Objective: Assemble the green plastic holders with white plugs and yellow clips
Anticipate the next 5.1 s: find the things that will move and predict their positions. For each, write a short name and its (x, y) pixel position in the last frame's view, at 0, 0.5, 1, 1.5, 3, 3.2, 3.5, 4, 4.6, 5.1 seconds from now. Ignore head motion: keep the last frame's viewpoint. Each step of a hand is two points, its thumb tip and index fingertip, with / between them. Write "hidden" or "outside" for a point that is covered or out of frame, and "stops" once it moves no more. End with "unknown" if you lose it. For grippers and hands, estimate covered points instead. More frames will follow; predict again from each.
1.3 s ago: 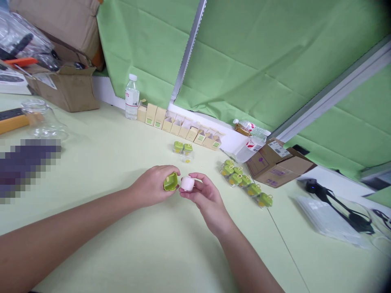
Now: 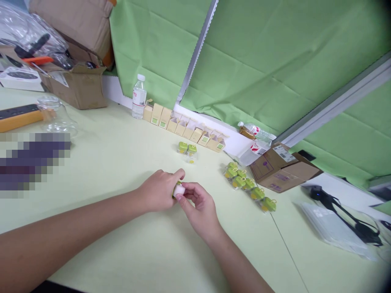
green plastic holder cap: (177, 189) (177, 186) (178, 185) (178, 188) (187, 181) (187, 179) (183, 176) (182, 181) (185, 182) (185, 194)
white plug: (180, 191) (179, 191) (179, 192) (183, 190) (193, 186) (194, 183) (189, 180) (187, 185) (187, 190) (184, 200)
left hand: (175, 193)/(181, 184) (176, 196)/(182, 182) (175, 196)/(183, 183) (183, 198)/(188, 183) (191, 185)/(198, 181) (190, 180)/(197, 175) (186, 176)/(194, 173) (185, 176)/(190, 179) (187, 172)/(184, 181) (186, 184)/(184, 191)
right hand: (179, 195)/(181, 186) (180, 197)/(178, 187) (180, 199)/(177, 189) (184, 197)/(184, 184) (192, 191)/(201, 175) (197, 186)/(204, 174) (202, 182)/(205, 173) (197, 185)/(195, 181) (186, 197)/(191, 178) (188, 194)/(186, 187)

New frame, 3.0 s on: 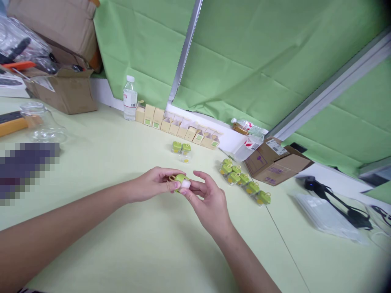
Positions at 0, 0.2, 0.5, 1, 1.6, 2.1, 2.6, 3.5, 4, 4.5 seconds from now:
green plastic holder cap: (179, 180) (180, 178) (175, 176) (174, 180) (177, 181) (176, 192) (176, 197) (204, 178) (183, 185) (195, 178)
white plug: (185, 185) (186, 182) (181, 179) (179, 184) (180, 189) (177, 199) hidden hidden hidden hidden
clear plastic cup with yellow tab: (186, 157) (186, 157) (186, 157) (186, 157) (186, 157) (186, 157) (186, 157) (187, 181) (176, 190) (181, 190)
left hand: (182, 184)/(191, 179) (182, 178)/(189, 173) (177, 175)/(186, 171) (176, 174)/(182, 178) (179, 171)/(177, 180) (179, 183)/(177, 190) (181, 189)/(179, 194) (181, 185)/(183, 186) (179, 199)/(186, 177) (180, 200)/(185, 176)
right hand: (184, 189)/(193, 173) (189, 185)/(196, 172) (194, 180)/(198, 171) (190, 183)/(188, 179) (179, 195)/(183, 177) (181, 193)/(178, 186) (180, 191)/(180, 193) (206, 175)/(205, 177) (188, 183)/(186, 182) (204, 175)/(202, 176)

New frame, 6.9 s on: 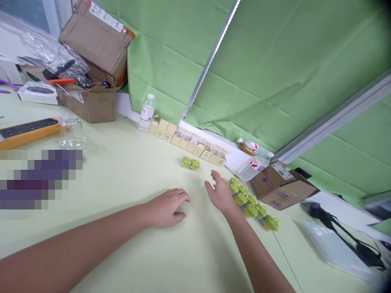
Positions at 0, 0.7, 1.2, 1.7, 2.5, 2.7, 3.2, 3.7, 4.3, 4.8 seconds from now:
green plastic holder cap: (195, 163) (193, 170) (182, 174) (212, 181) (201, 204) (198, 205) (194, 210) (195, 210) (200, 204) (200, 197)
white plug: hidden hidden hidden (208, 184) (198, 211) (196, 211) (192, 216) (192, 215) (197, 209) (198, 203)
clear plastic cup with yellow tab: (194, 168) (190, 175) (180, 180) (177, 182) (188, 172) (188, 172) (188, 173) (184, 177) (189, 191) (189, 191)
yellow ring clip: hidden hidden (185, 170) (217, 177) (206, 200) (203, 200) (198, 202) (199, 201) (205, 198) (201, 190)
left hand: (183, 214)/(190, 205) (181, 210)/(188, 204) (180, 187)/(179, 170) (179, 187)/(179, 176) (183, 182)/(181, 167) (182, 189)/(185, 175) (178, 187)/(180, 189) (178, 189)/(182, 191) (194, 212)/(201, 198) (197, 203)/(202, 195)
right hand: (206, 182)/(210, 170) (192, 176)/(194, 170) (186, 170)/(183, 172) (219, 178)/(216, 180) (206, 198)/(202, 201) (203, 198)/(200, 202) (197, 199)/(196, 205) (198, 199)/(197, 206) (206, 197)/(203, 202) (201, 204)/(198, 191)

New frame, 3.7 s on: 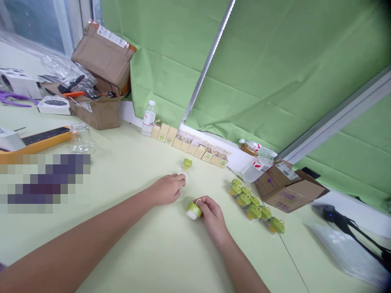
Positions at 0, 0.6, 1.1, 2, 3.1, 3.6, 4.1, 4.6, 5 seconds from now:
green plastic holder cap: (194, 209) (199, 203) (197, 195) (199, 198) (198, 204) (190, 209) (189, 192) (193, 193) (202, 200)
white plug: (191, 215) (196, 208) (196, 201) (197, 204) (198, 209) (198, 210) (206, 205) (202, 206) (202, 206)
clear plastic cup with yellow tab: (183, 177) (189, 186) stops
yellow ring clip: (199, 201) (204, 197) (199, 189) hidden hidden hidden hidden (192, 194) (201, 200)
left hand: (178, 190)/(182, 191) (193, 211)/(200, 197) (195, 201)/(200, 194) (193, 197)/(201, 194) (185, 212)/(203, 203) (185, 213)/(193, 207) (186, 198)/(193, 186) (190, 201)/(199, 186) (203, 214)/(208, 194)
right hand: (197, 199)/(197, 205) (204, 196)/(202, 201) (198, 203)/(197, 190) (193, 207)/(193, 195) (191, 209)/(193, 203) (194, 219)/(190, 212) (201, 206)/(204, 207) (207, 200)/(207, 195) (205, 206)/(200, 200)

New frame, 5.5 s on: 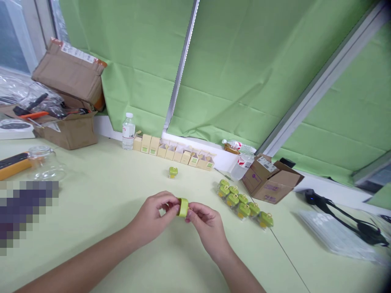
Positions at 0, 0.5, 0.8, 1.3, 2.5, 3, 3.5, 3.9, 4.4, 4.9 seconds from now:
green plastic holder cap: (183, 208) (181, 212) (181, 212) (182, 213) (171, 228) (170, 232) (170, 232) (170, 232) (170, 232) (171, 228)
yellow ring clip: hidden hidden hidden hidden (170, 196) (171, 200) (173, 211) (174, 215) (180, 215) (185, 215)
left hand: (177, 206)/(180, 210) (181, 213)/(183, 215) (182, 213)/(181, 215) (180, 214)/(179, 216) (172, 197)/(169, 196) (171, 193)/(168, 196) (175, 203)/(178, 200) (175, 212)/(181, 204) (179, 227)/(185, 214) (172, 233)/(179, 222)
right hand: (187, 212)/(185, 209) (185, 215)/(179, 212) (185, 215)/(183, 213) (184, 217)/(184, 205) (173, 238)/(177, 227) (192, 211)/(192, 223) (187, 219)/(184, 210) (187, 222)/(184, 214) (181, 232)/(170, 222) (189, 218)/(185, 216)

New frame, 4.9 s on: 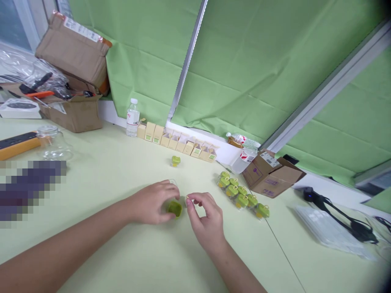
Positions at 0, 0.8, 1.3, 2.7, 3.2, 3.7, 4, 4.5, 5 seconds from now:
green plastic holder cap: (174, 208) (177, 204) (176, 205) (178, 200) (182, 201) (182, 203) (184, 205) stops
left hand: (174, 214)/(181, 205) (172, 212)/(186, 204) (173, 214)/(186, 207) (177, 209)/(184, 200) (181, 210)/(188, 196) (181, 212)/(189, 199) (181, 214)/(191, 201) (175, 203)/(180, 205) (174, 203)/(180, 205)
right hand: (191, 202)/(187, 199) (186, 206)/(178, 204) (184, 207)/(178, 209) (185, 206)/(180, 197) (185, 198)/(183, 198) (184, 203)/(183, 199) (182, 204)/(184, 201) (183, 205)/(187, 204) (184, 207)/(187, 204)

